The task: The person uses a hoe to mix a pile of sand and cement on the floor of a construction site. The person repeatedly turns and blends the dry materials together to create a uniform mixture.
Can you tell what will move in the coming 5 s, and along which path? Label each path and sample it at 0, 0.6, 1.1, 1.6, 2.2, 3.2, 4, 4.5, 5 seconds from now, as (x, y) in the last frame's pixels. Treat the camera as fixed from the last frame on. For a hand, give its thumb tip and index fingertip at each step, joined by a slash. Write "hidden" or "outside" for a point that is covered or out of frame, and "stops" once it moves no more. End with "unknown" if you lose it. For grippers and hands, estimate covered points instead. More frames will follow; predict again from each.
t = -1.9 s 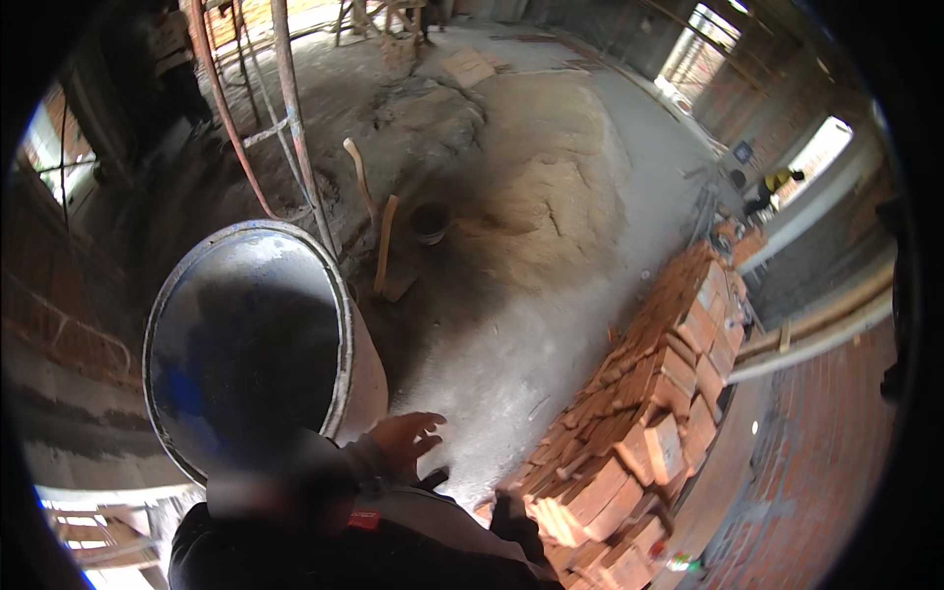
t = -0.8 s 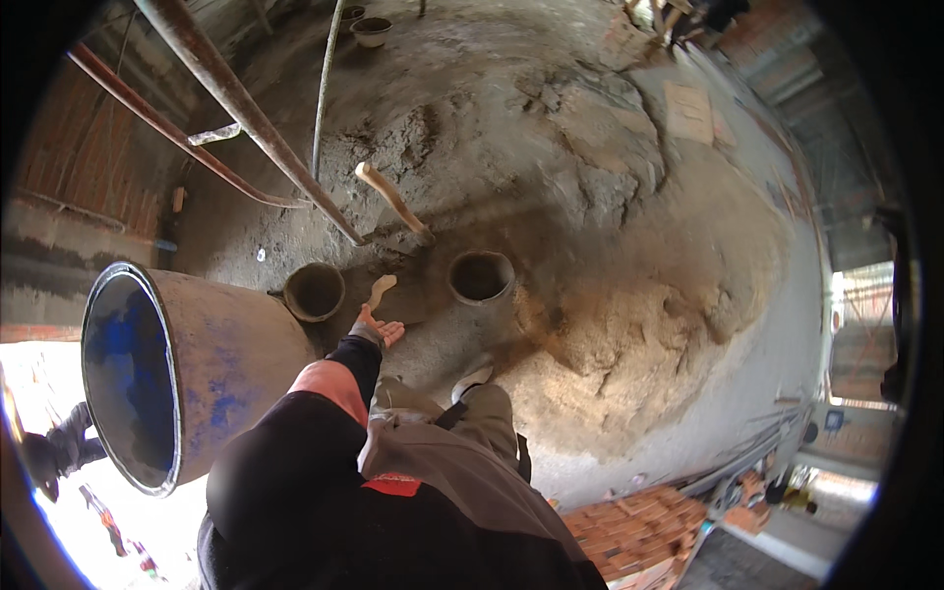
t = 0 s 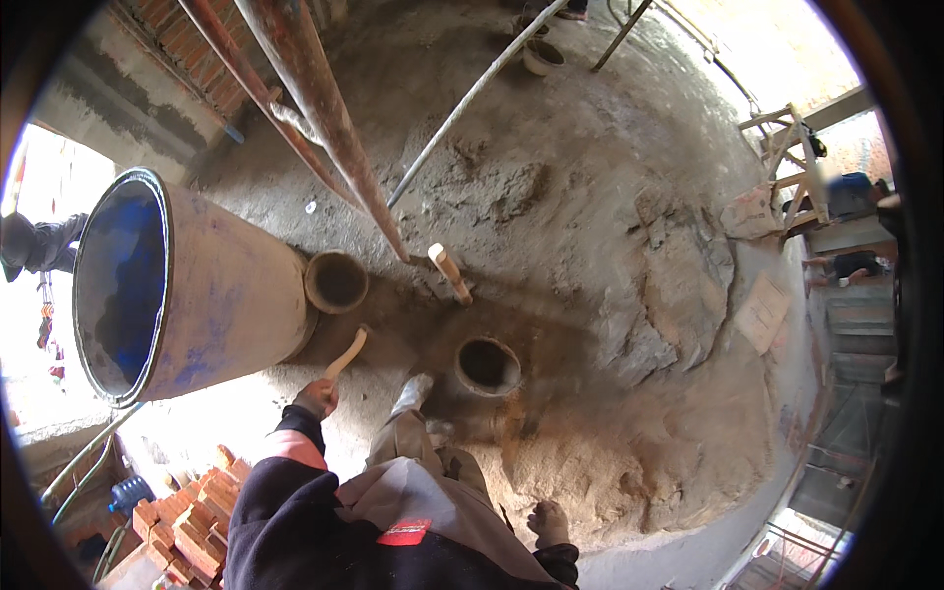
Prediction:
hoe with a pale yellow wooden handle: (347, 357) (310, 378) stops
hoe with a reddish, cement-stained wooden handle: (451, 276) (451, 276) (467, 279) (482, 267) (504, 250) (476, 132) (509, 175) (509, 177) (431, 148)
left hand: (331, 381)/(331, 383) (355, 337)/(341, 332) (442, 254)/(432, 256) (491, 295)/(466, 296) (512, 267)/(493, 278) (499, 216)/(495, 215) (580, 222)/(573, 225) (586, 238)/(572, 243) (489, 192)/(483, 195)
right hand: (544, 503)/(542, 503) (551, 489)/(558, 484) (625, 436)/(630, 422) (636, 316)/(634, 313) (632, 228)/(630, 230) (468, 122)/(472, 127) (510, 188)/(512, 189) (515, 203)/(519, 200) (436, 164)/(441, 162)

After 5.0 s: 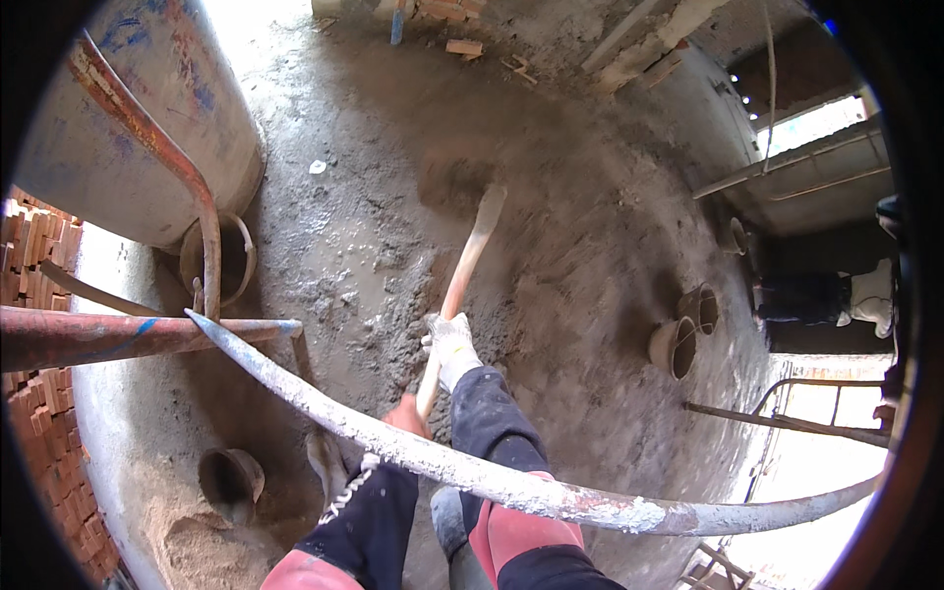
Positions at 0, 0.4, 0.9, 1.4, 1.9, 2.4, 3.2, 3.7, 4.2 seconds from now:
hoe with a reddish, cement-stained wooden handle: (456, 295) (430, 484) (394, 304) (398, 400) (389, 481) (357, 384) (547, 295) (520, 362) (427, 540)
left hand: (420, 422)/(411, 415) outside (351, 446)/(343, 430) (382, 565)/(366, 556) outside (385, 550)/(364, 534) (464, 414)/(460, 403) (460, 481)/(453, 473) outside
right hand: (430, 316)/(441, 321) (397, 511)/(407, 512) (373, 332)/(379, 329) (381, 410)/(393, 407) (368, 485)/(388, 482) (350, 399)/(349, 402) (515, 307)/(522, 314) (500, 363)/(507, 366) (405, 532)/(411, 538)

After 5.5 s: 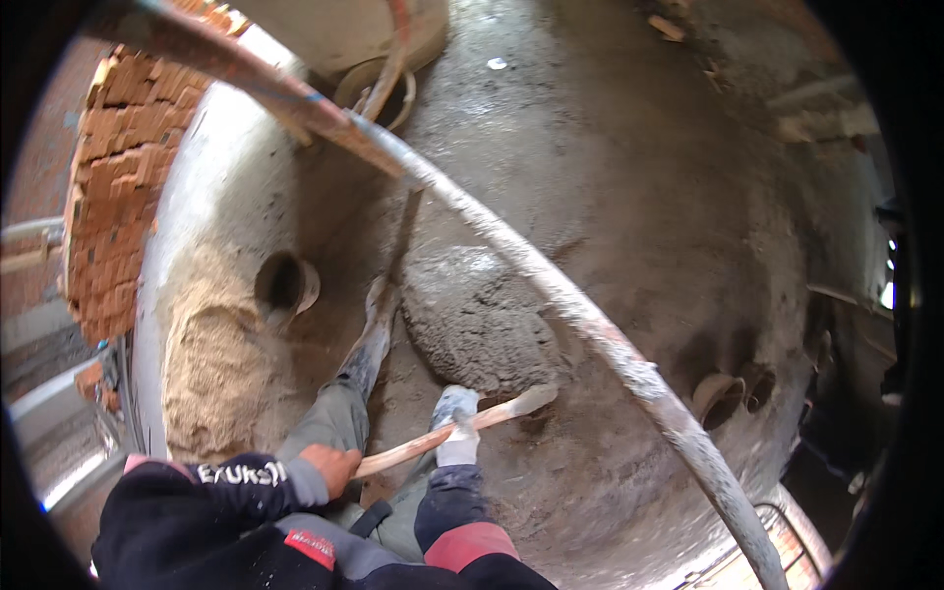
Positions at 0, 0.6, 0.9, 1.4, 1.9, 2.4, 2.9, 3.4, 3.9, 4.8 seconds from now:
hoe with a reddish, cement-stained wooden handle: (457, 428) (619, 262) (569, 287) (425, 396) (589, 393) (420, 373) (535, 349) (409, 370) (544, 455) (393, 420)
left hand: (348, 475)/(350, 465) (524, 304)/(523, 298) (458, 379)/(457, 365) (264, 453)/(264, 434) (492, 390)/(495, 381) (263, 372)/(266, 355) (408, 364)/(411, 350) (235, 395)/(236, 376) (350, 434)/(354, 414) (301, 498)/(294, 475)
right hand: (459, 412)/(462, 409) (588, 256)/(596, 264) (551, 280)/(556, 289) (408, 380)/(414, 394) (573, 372)/(565, 379) (401, 349)/(406, 359) (513, 332)/(512, 340) (386, 359)/(389, 361) (562, 441)/(557, 443) (451, 375)/(445, 380)

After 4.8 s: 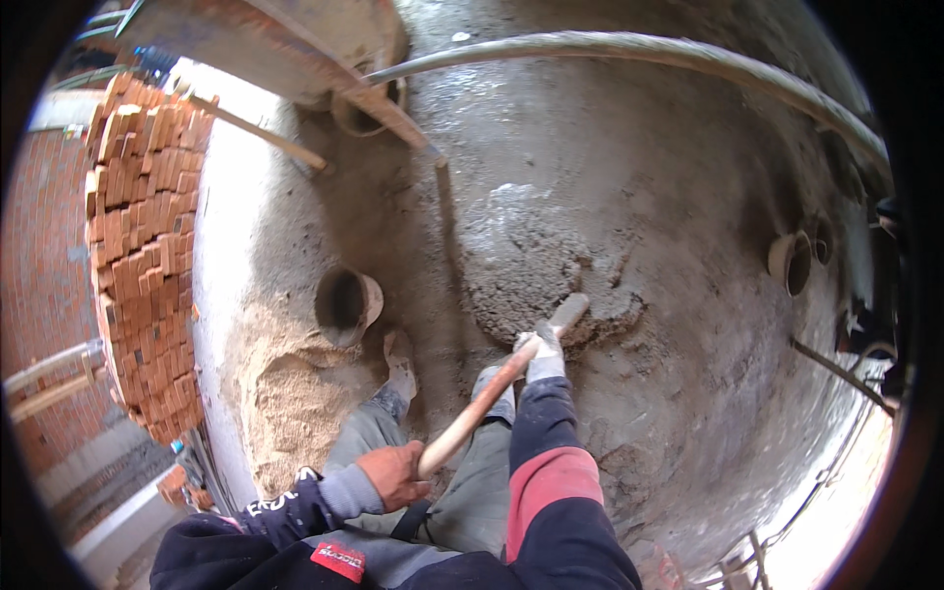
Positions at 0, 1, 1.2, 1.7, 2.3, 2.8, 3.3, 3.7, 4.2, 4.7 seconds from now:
hoe with a reddish, cement-stained wooden handle: (504, 376) (327, 396) (360, 383) (391, 349) (519, 343) (461, 385) (311, 374) (360, 385) (351, 363) (473, 392)
left hand: (431, 488)/(415, 465) (302, 560)/(288, 527) (380, 542)/(367, 523) (347, 501)/(340, 485) (458, 503)/(442, 482) (257, 512)/(319, 449) (273, 566)/(274, 529) (387, 544)/(375, 527) (302, 539)/(294, 515) (317, 452)/(309, 419)
right hand: (543, 322)/(539, 331) (332, 364)/(349, 354) (329, 392)/(338, 378) (353, 339)/(369, 333) (534, 293)/(534, 297) (524, 312)/(521, 322) (348, 321)/(355, 325) (321, 387)/(330, 375) (355, 350)/(365, 352) (464, 378)/(462, 388)

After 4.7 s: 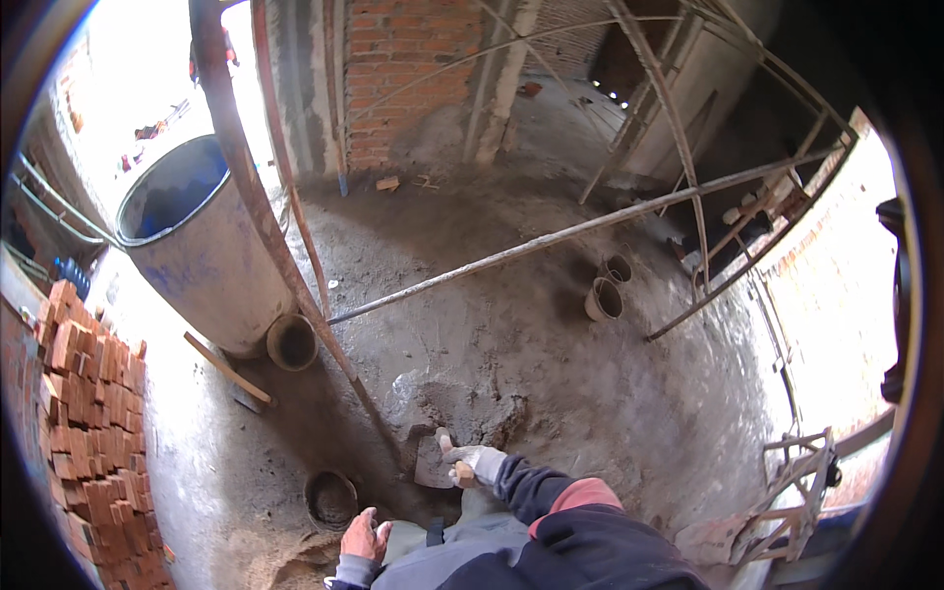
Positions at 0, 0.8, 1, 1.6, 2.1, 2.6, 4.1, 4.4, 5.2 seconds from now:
hoe with a reddish, cement-stained wooden handle: (453, 460) (459, 461) (464, 458) hidden hidden hidden (438, 476) (436, 471) (449, 471)
small cement-stained bucket: (332, 497) (332, 497) (332, 497) (332, 497) (332, 497) (332, 497) (332, 497) (332, 497) (315, 506)
left hand: (389, 526)/(372, 512) (327, 540)/(326, 535) (311, 558)/(308, 558) (386, 494)/(387, 494) (332, 467)/(335, 464) (262, 487)/(265, 484) (355, 568)/(356, 569) (367, 549)/(364, 556) (295, 521)/(303, 530)
right hand: (444, 456)/(446, 462) (482, 458)/(493, 460) (490, 457)/(494, 458) (485, 454)/(489, 456) (473, 465)/(475, 456) (469, 471)/(479, 471) (500, 500)/(505, 497) (513, 494)/(518, 493) (524, 503)/(528, 500)

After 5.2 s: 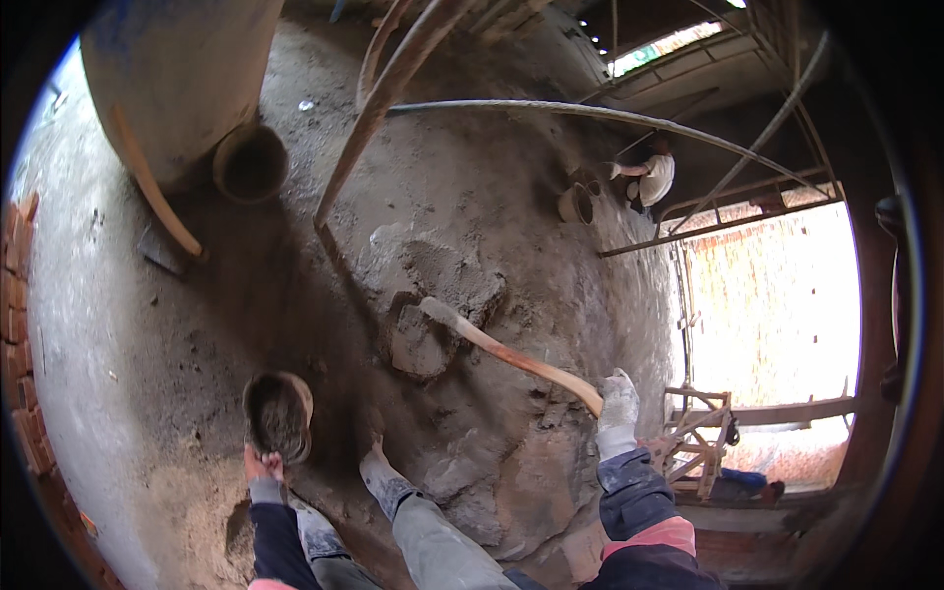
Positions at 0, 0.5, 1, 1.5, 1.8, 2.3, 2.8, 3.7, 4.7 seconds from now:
hoe with a reddish, cement-stained wooden handle: (499, 350) (507, 348) (532, 349) (547, 362) (530, 364) (469, 337) (467, 323) (531, 323) (520, 309)
small cement-stained bucket: (279, 417) (204, 481) (212, 481) hidden hidden hidden hidden hidden hidden
left hand: (243, 444)/(256, 456) (182, 492)/(190, 499) (297, 464)/(296, 462) (502, 403)/(506, 416) (482, 385)/(473, 396) (418, 344)/(411, 354) (420, 327)/(415, 339) (577, 327)/(569, 334) (516, 367)/(502, 353)
right hand: (609, 384)/(608, 381) (609, 380)/(611, 378) (594, 378)/(599, 372) (525, 403)/(544, 384) (506, 374)/(511, 354) (500, 493)/(485, 499) (429, 547)/(430, 542) (500, 329)/(486, 335) (506, 309)/(508, 306)

